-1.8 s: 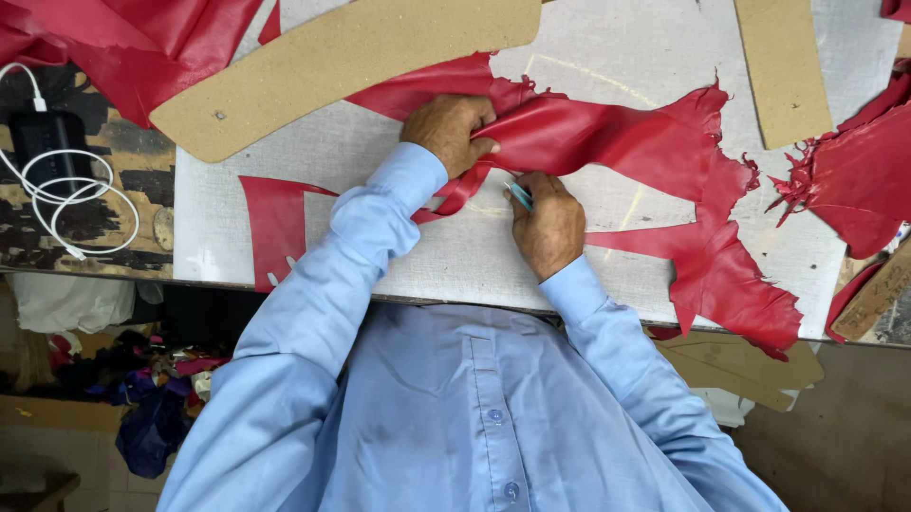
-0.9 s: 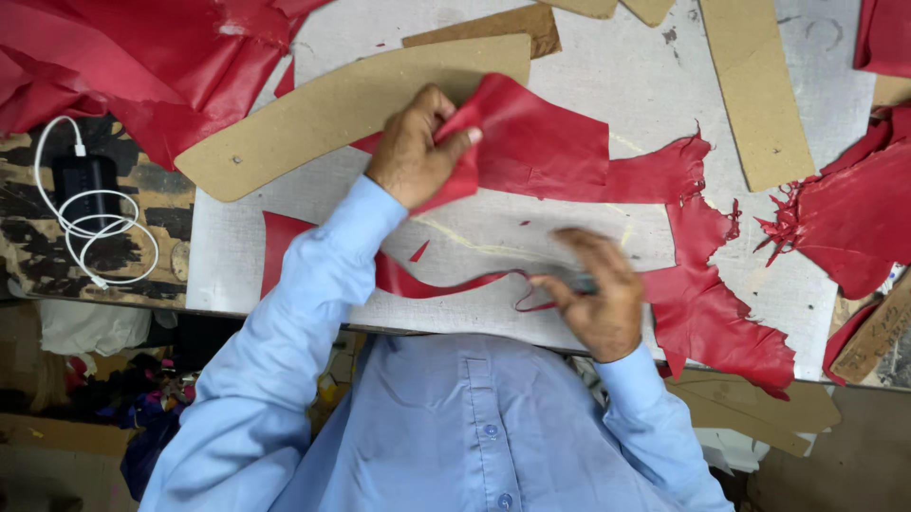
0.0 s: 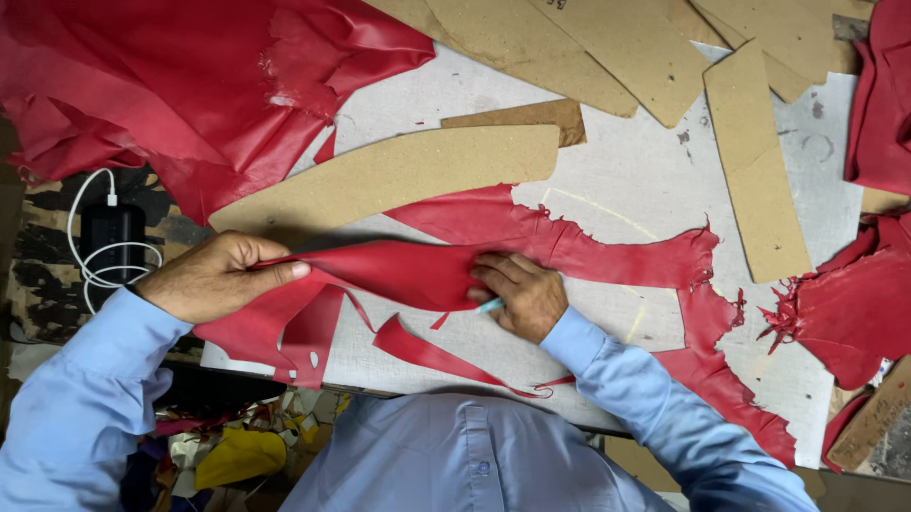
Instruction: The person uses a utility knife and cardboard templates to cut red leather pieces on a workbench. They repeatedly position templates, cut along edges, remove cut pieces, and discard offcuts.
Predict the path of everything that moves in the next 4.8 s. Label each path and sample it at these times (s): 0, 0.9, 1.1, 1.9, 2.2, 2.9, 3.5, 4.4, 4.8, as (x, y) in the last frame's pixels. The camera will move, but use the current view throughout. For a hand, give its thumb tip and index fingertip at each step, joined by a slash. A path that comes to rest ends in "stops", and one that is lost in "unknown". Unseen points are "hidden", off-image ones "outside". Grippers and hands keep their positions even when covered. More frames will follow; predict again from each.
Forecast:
teal utility knife: (490, 306) (542, 77) (540, 110) (801, 216) (690, 207) (786, 244) (734, 279) stops
long curved red leather strip: (377, 273) (403, 141) (401, 147) (775, 166) stops
long curved cardboard template: (384, 171) (379, 98) (398, 104) hidden hidden hidden hidden hidden hidden
large ragged red leather remnant: (648, 263) (648, 263) (648, 263) (590, 203) (565, 199) (596, 217) (600, 242) (595, 253) (619, 256)
wide rectangular cardboard template: (520, 118) (520, 118) (520, 118) (520, 118) (520, 118) (520, 118) (520, 118) (585, 99) (558, 131)
left hand: (297, 275)/(301, 284) (284, 206)/(258, 135) (283, 196)/(274, 142) (437, 139)/(409, 95) (441, 134)/(421, 134) (431, 149)/(414, 153) (443, 178)/(428, 178) (490, 130)/(492, 73) (478, 175)/(477, 128)
right hand: (474, 294)/(475, 272) (524, 108)/(545, 89) (523, 128)/(539, 114) (760, 213)/(772, 214) (668, 206)/(692, 214) (776, 232)/(788, 245) (419, 298)/(473, 202) (458, 337)/(492, 245) (518, 288)/(535, 275)

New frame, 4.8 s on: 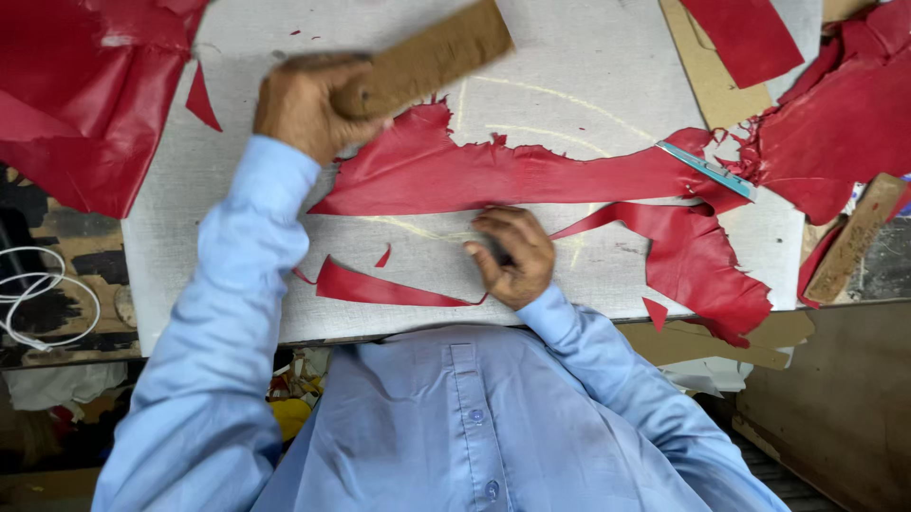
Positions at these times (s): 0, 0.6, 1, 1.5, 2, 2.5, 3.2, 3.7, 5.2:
teal utility knife: (706, 169) (706, 169) (706, 169) (706, 169) (651, 140) (530, 56) (340, 55) hidden (589, 250)
wide rectangular cardboard template: (424, 60) (411, 185) (421, 179) (422, 187) (383, 186) (376, 190) (369, 182) (379, 167) (485, 219)
small triangular red leather offcut: hidden hidden hidden hidden hidden hidden (311, 167) (310, 148) (310, 148)
left hand: (385, 123)/(367, 65) (363, 217)/(357, 198) (364, 209)/(361, 195) (363, 213)/(359, 197) (455, 276)/(425, 194) (455, 289)/(435, 208) (452, 286)/(431, 207) (459, 278)/(433, 203) (490, 229)/(509, 210)
right hand: (465, 241)/(480, 222) (495, 205)/(494, 189) (508, 197)/(509, 180) (501, 203)/(497, 194) (666, 154)/(661, 139) (529, 75)/(520, 76) (346, 94)/(305, 112) (389, 154)/(362, 137) (581, 245)/(565, 230)

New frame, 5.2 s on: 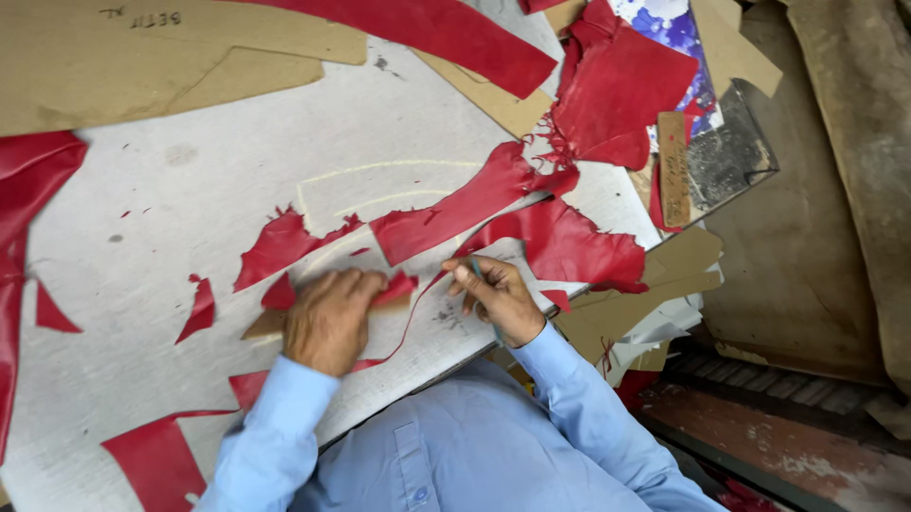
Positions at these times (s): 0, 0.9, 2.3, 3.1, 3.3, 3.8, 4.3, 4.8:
teal utility knife: (477, 273) (761, 171) (498, 168) stops
large ragged red leather remnant: (491, 192) (465, 199) (431, 225) (431, 220) (429, 220) (430, 221) (427, 225) (504, 231)
wide rectangular cardboard template: (320, 316) (742, 105) hidden (714, 120) (747, 109) (669, 117) (659, 116) (648, 114)
narrow rectangular cardboard template: (673, 168) (673, 168) (673, 168) (673, 168) (673, 168) (673, 168) (649, 117) (373, 260)
wide red leather rectangle: (387, 290) (700, 156) (628, 162) (680, 142) (716, 118) (653, 199) (637, 204) (637, 204)
left hand: (366, 306)/(373, 282) (387, 251)/(368, 233) (278, 288)/(273, 282) (414, 331)/(369, 270) (413, 329)/(370, 269) (398, 323)/(353, 277) (356, 309)/(303, 273) (329, 310)/(311, 285)
right hand: (454, 279)/(439, 271) (723, 168)/(736, 160) (358, 345)/(379, 230) (654, 184)/(677, 180) (709, 171)/(729, 165) (653, 162)/(676, 149) (652, 144)/(663, 119) (424, 263)/(424, 238)

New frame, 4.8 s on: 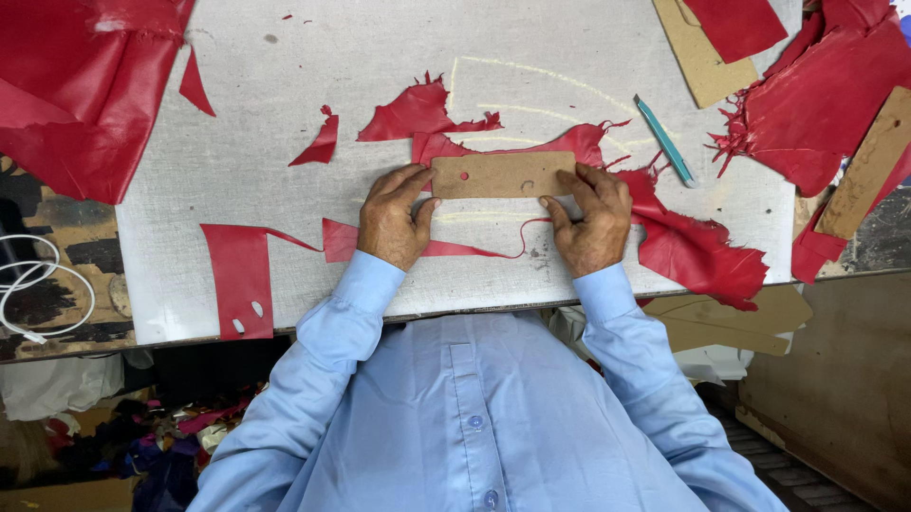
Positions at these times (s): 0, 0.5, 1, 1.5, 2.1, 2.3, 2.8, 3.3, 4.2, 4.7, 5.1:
teal utility knife: (663, 139) (663, 139) (663, 139) (609, 100) (470, 86) (421, 82) (412, 107) hidden hidden (613, 249) (754, 261)
narrow rectangular cardboard template: (503, 175) (498, 169) (502, 169) (453, 154) (407, 148) (427, 155) (400, 142) (446, 143) (472, 154) (637, 204) (753, 239)
narrow red leather rectangle: hidden hidden hidden hidden hidden hidden hidden hidden hidden (651, 214) (803, 235)
left hand: (435, 205)/(431, 173) (434, 194)/(430, 173) (436, 191)/(432, 173) (487, 223)/(472, 166) (491, 275)/(474, 171) (483, 280)/(472, 173) (488, 283)/(475, 177) (498, 281)/(482, 170) (525, 163)/(541, 130) (615, 196)/(607, 169) (576, 293)/(578, 294)
right hand: (544, 201)/(560, 176) (560, 190)/(559, 171) (554, 193)/(554, 179) (598, 113)/(626, 79) (429, 156)/(394, 150) (412, 164)/(384, 160) (426, 103)/(407, 101) (575, 148)/(557, 139) (561, 221)/(562, 192) (592, 240)/(606, 215) (756, 249)/(765, 233)

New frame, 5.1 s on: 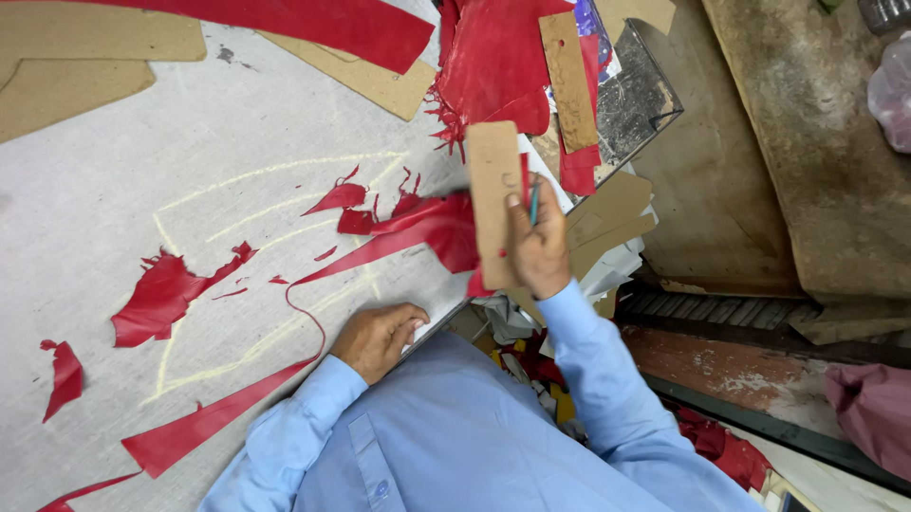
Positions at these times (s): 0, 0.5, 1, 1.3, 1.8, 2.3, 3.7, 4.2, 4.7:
teal utility knife: (534, 202) (625, 48) (443, 148) (387, 156) (356, 208) (318, 156) (226, 414) (140, 500) (211, 237)
large ragged red leather remnant: (438, 228) (438, 228) (395, 235) (210, 237) (215, 230) (189, 293) outside hidden hidden
narrow rectangular cardboard template: (495, 202) (550, 77) (500, 94) stops
narrow red leather rectangle: (522, 178) (582, 73) (522, 72) stops
left hand: (419, 323)/(424, 321) (337, 357)/(325, 332) (373, 222)/(375, 224) (73, 290)/(51, 283) (124, 266)/(107, 271) (65, 487)/(65, 469) outside unknown
right hand: (512, 202)/(511, 185) (586, 83)/(624, 64) (429, 190)/(413, 177) (353, 201)/(369, 167) (341, 229)/(346, 211) (310, 199)/(302, 160) (248, 473)/(167, 453) outside (198, 174)/(123, 213)

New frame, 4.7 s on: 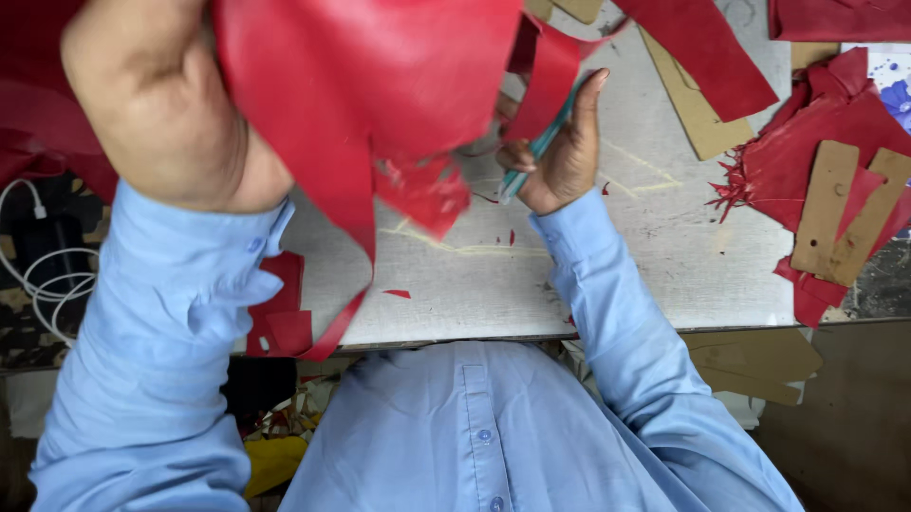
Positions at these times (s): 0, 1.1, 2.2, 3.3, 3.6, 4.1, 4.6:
teal utility knife: (541, 139) (648, 279) (664, 165) stops
large ragged red leather remnant: hidden (536, 249) (531, 193) (547, 205) (553, 194) (542, 188) (534, 196)
wide rectangular cardboard template: (870, 216) (870, 216) (870, 216) (870, 216) (870, 216) (888, 223) (851, 202)
right hand: (606, 92)/(522, 79) (615, 274)/(619, 267) (580, 209)/(610, 188) (424, 288)/(448, 211) (623, 229)/(633, 212) (831, 283)/(864, 290) (823, 246)/(845, 237)

